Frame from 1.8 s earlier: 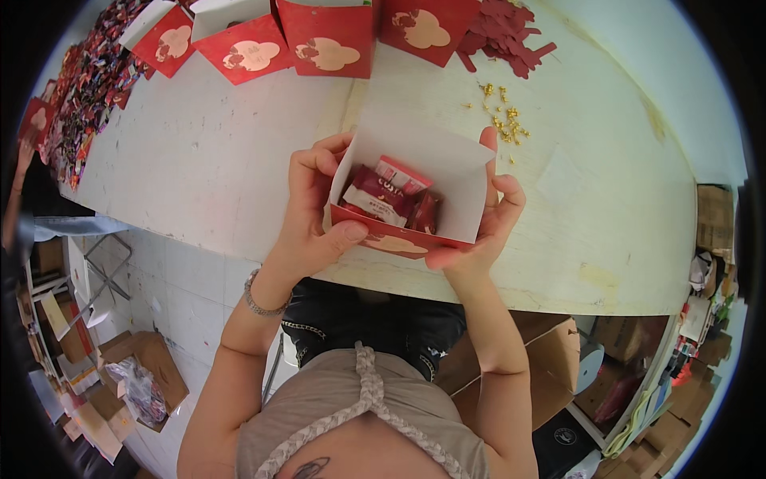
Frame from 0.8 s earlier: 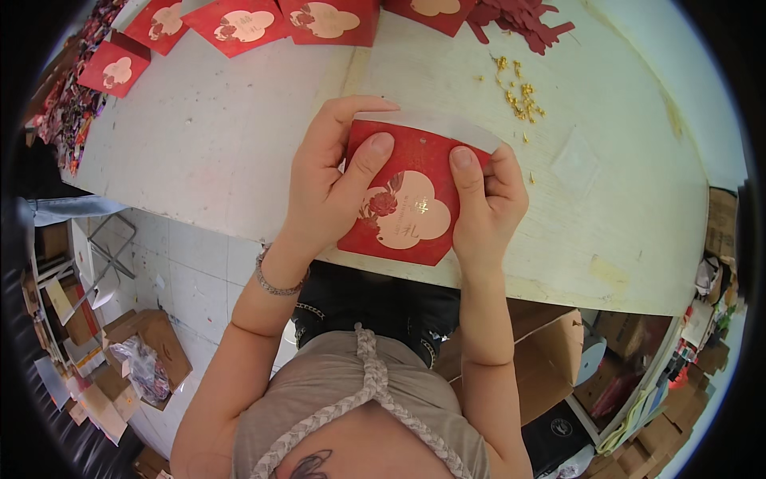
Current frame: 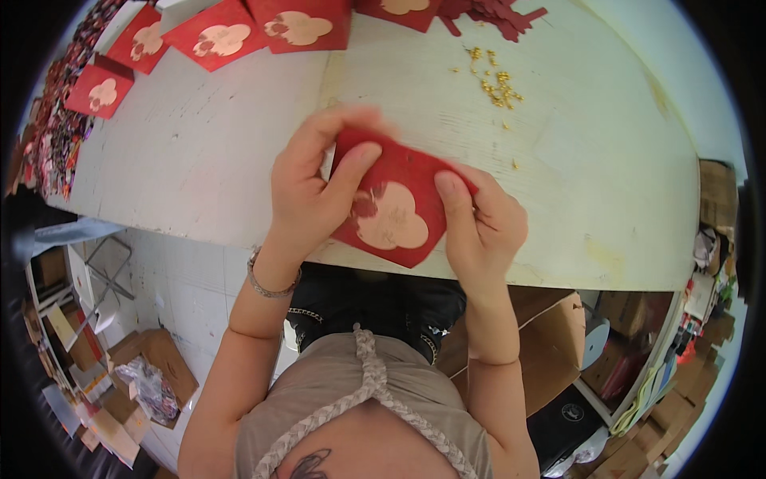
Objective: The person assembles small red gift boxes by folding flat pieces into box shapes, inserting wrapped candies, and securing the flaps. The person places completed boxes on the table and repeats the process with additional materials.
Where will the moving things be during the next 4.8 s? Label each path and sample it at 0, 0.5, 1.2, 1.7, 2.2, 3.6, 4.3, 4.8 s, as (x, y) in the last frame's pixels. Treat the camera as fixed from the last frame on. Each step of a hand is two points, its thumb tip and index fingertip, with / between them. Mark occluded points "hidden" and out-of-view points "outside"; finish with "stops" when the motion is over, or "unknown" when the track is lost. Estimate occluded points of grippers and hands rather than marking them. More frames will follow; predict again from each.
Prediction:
red gift box: (393, 201) (396, 146) (396, 151) (392, 171) (401, 157) (388, 159) (399, 145) (395, 140)
dark red handle strip: hidden hidden (366, 148) (292, 125) (289, 178) (411, 107) (357, 171) (350, 174)
left hand: (363, 146)/(358, 102) (359, 123)/(364, 106) (375, 124)/(375, 105) (349, 145)/(351, 131) (359, 146)/(363, 133) (394, 147)/(381, 137) (342, 147)/(376, 124) (338, 144)/(364, 132)
right hand: (430, 185)/(436, 160) (474, 15)/(477, 23) (409, 118)/(414, 95) (418, 81)/(424, 73) (455, 13)/(449, 7) (407, 157)/(422, 127) (398, 199)/(412, 179) (406, 202)/(411, 174)

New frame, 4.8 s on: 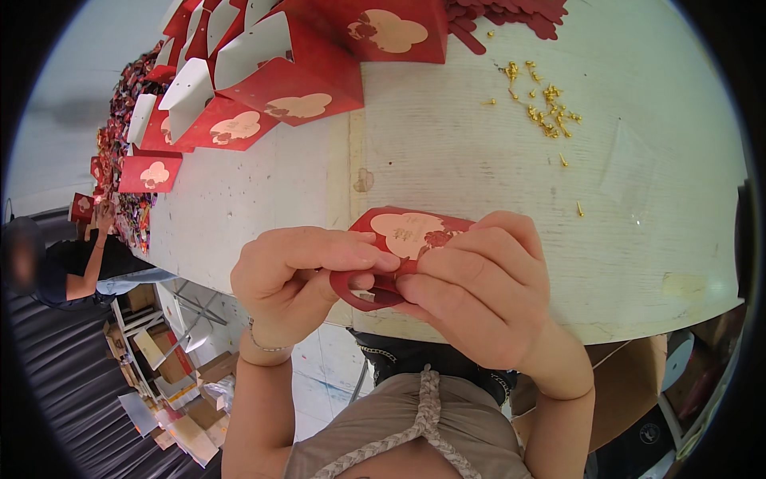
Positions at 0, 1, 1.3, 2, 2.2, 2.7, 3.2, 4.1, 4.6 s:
red gift box: (407, 239) (407, 241) (411, 244) (423, 296) (425, 299) (493, 344) hidden hidden hidden
red gift box: (293, 74) (293, 74) (293, 74) (293, 74) (293, 74) (296, 81) (442, 220) (425, 229) (438, 232)
dark red handle strip: (359, 291) (375, 295) (390, 282) (404, 304) (411, 317) (572, 342) hidden hidden hidden
left hand: (346, 255)/(365, 247) (376, 298)/(388, 266) (386, 288)/(384, 267) (387, 294)/(386, 292) (391, 301)/(393, 300) (350, 207)/(329, 173) (340, 240)/(327, 262) (333, 287)/(356, 213) (362, 234)/(376, 219)
right hand: (429, 302)/(426, 281) (419, 307)/(418, 286) (413, 303)/(422, 283) (418, 315)/(427, 309) (429, 315)/(431, 317) (547, 358)/(559, 356) (504, 309)/(529, 174) (414, 341)/(468, 263) (449, 257)/(470, 257)

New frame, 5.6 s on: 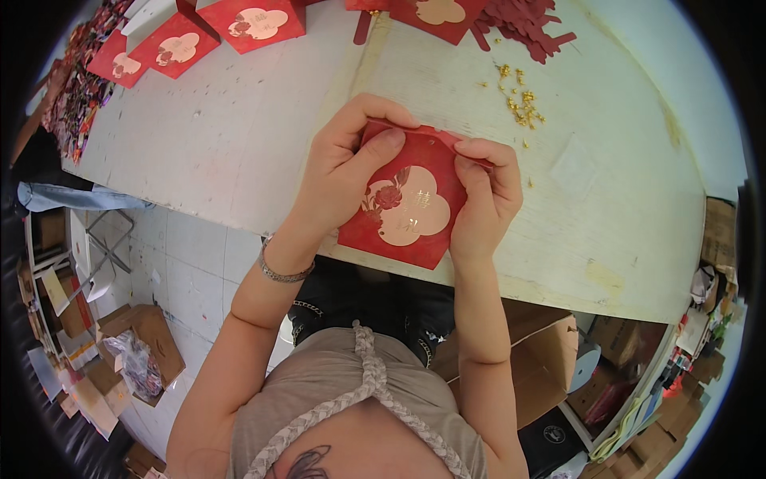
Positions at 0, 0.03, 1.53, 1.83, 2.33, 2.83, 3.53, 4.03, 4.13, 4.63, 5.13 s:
red gift box: (401, 198) (402, 197) (408, 205) (418, 131) (385, 190) (388, 197) (387, 202) (395, 196) (397, 198) (399, 201) (414, 167)
dark red handle strip: (361, 28) (361, 28) (361, 28) (361, 28) (361, 28) (361, 28) (361, 28) (361, 28) (361, 28) (389, 68) (451, 293)
left hand: (395, 134)/(409, 114) (396, 134)/(410, 115) (393, 161)/(409, 142) (421, 170)/(415, 111) (361, 168)/(374, 155) (370, 196)/(374, 182) (381, 205)/(379, 190) (385, 209)/(379, 194) (386, 208)/(382, 193) (376, 196)/(379, 185) (396, 138)/(398, 129)
right hand: (467, 153)/(462, 141) (467, 154)/(463, 142) (446, 181)/(439, 169) (414, 172)/(434, 144) (407, 44)/(402, 40) (355, 54)/(377, 42) (431, 35)/(433, 34) (389, 37)/(392, 36) (426, 50)/(435, 48) (411, 85)/(417, 75) (463, 268)/(437, 237)

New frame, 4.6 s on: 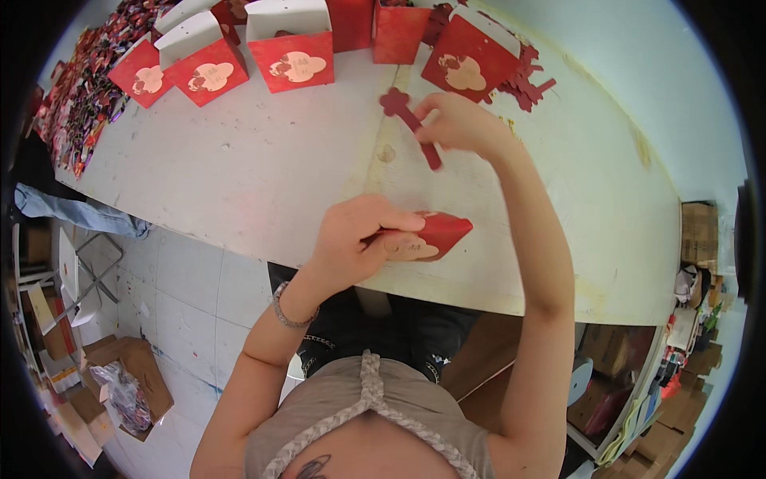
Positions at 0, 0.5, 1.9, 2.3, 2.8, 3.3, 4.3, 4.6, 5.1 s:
red gift box: (425, 236) (438, 210) (440, 208) (439, 210) (442, 203) (433, 205) (452, 206) (457, 207) (440, 192)
dark red handle strip: (413, 123) (497, 287) (481, 165) (495, 178) (500, 187) (503, 193) (497, 249) (479, 219) (437, 184)
gold split pin: hidden hidden (445, 206) (440, 213) (441, 211) hidden hidden (430, 187) hidden
left hand: (406, 232)/(411, 222) (424, 184)/(427, 176) (429, 189)/(435, 178) (425, 192)/(439, 182) (424, 189)/(441, 182) (430, 201)/(443, 186) (447, 181)/(485, 201) (429, 171)/(445, 183) (399, 170)/(417, 166)
right hand: (423, 136)/(426, 127) (483, 284)/(463, 261) (447, 221)/(457, 211) (444, 219)/(452, 209) (440, 220)/(451, 209) (442, 219)/(453, 210) (444, 203)/(452, 192) (439, 203)/(449, 193) (431, 227)/(447, 213)

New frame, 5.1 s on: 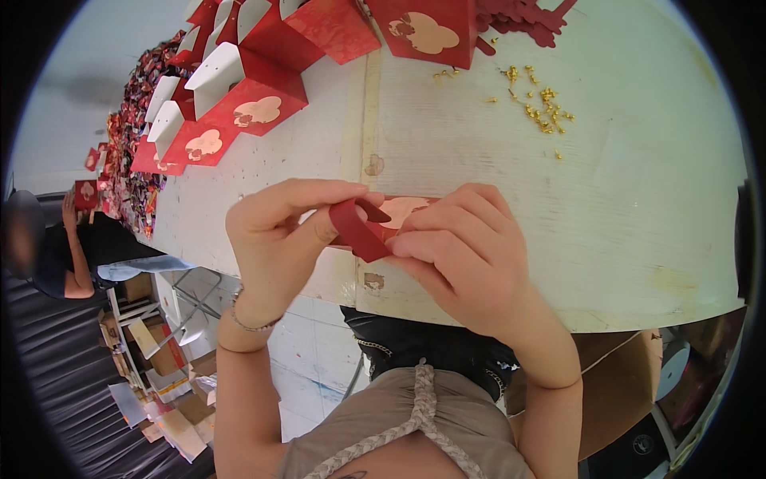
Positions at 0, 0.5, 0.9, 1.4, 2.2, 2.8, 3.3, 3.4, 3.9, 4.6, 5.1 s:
red gift box: (405, 216) (400, 214) (400, 216) (393, 222) (396, 247) (418, 259) (413, 263) (417, 260) (612, 422) hidden hidden
red gift box: (425, 29) (425, 29) (425, 29) (425, 29) (425, 29) (425, 29) (425, 29) (425, 29) (429, 15) (382, 214) (561, 110)
dark red handle strip: (356, 228) (361, 254) (365, 254) (377, 270) (407, 228) (424, 229) (411, 223) (419, 229) hidden hidden hidden
left hand: (344, 205)/(361, 194) (351, 227)/(364, 211) (354, 228)/(371, 219) (387, 260)/(378, 224) (393, 244)/(385, 223) (402, 240)/(392, 230) (404, 247)/(391, 232) (407, 248)/(394, 235) (399, 27)/outside (319, 218)/(315, 186) (447, 190)/(422, 121)
right hand: (406, 259)/(412, 244) (412, 260)/(413, 242) (410, 257)/(415, 234) (414, 262)/(412, 244) (413, 250)/(408, 226) (424, 247)/(429, 239) (402, 249)/(421, 239) (410, 249)/(429, 241) (621, 412)/(642, 392) (386, 230)/(413, 165) (564, 145)/(616, 122)

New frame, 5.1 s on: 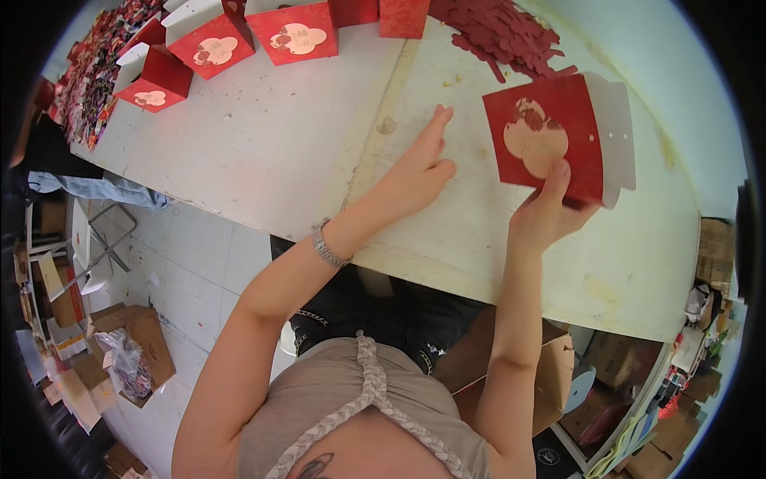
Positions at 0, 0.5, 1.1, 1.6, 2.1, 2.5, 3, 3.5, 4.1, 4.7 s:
red gift box: (551, 138) (449, 170) (441, 200) (439, 195) (432, 197) (443, 194) (447, 187) (433, 200) (426, 217) (420, 201)
left hand: (442, 169)/(441, 109) (408, 205)/(386, 142) (427, 153)/(424, 153) (420, 144)/(417, 116) (395, 141)/(408, 138) (420, 142)/(424, 139) (426, 149)/(420, 139) (425, 143)/(427, 131) (419, 159)/(425, 155) (401, 153)/(418, 150)
right hand: (549, 159)/(584, 158) (432, 217)/(490, 194) (475, 182)/(481, 183) (492, 191)/(490, 160) (487, 176)/(473, 159) (495, 176)/(499, 162) (483, 170)/(489, 171) (469, 168)/(468, 149) (467, 176)/(465, 168) (468, 180)/(456, 159)

